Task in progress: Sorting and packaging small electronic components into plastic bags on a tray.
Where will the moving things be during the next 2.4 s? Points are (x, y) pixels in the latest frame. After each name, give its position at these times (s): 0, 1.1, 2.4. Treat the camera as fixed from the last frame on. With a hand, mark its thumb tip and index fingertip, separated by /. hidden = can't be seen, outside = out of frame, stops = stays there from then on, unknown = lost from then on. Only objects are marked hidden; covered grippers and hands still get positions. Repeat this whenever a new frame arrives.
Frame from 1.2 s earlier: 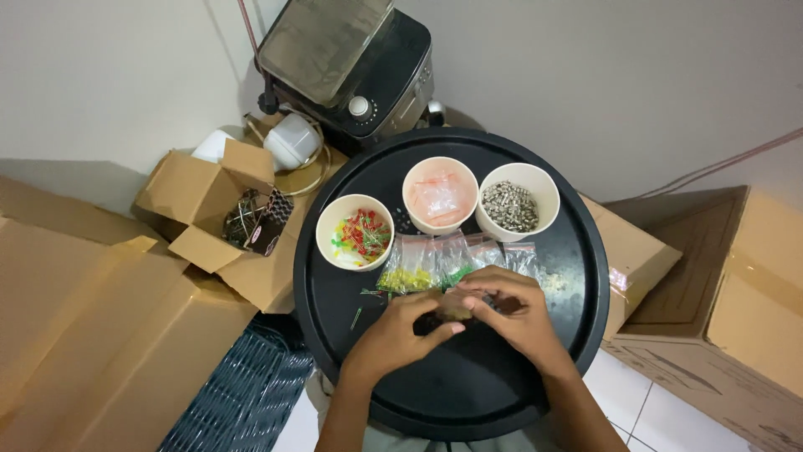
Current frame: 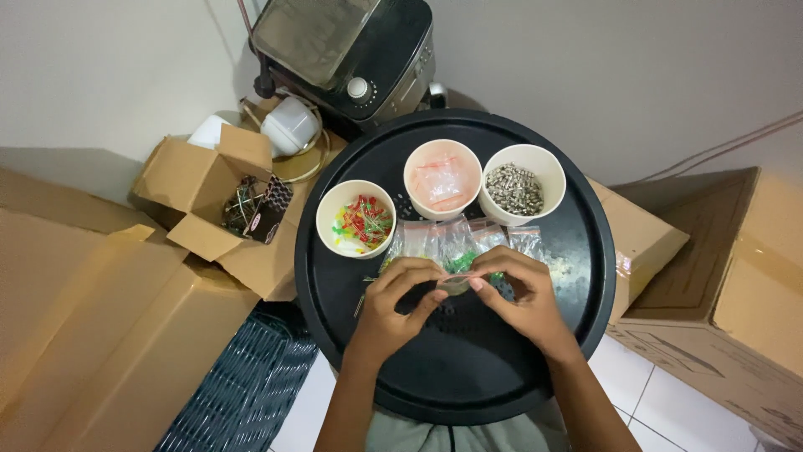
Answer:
right hand: (468, 277)/(466, 274) (457, 288)/(454, 286) (465, 285)/(455, 277)

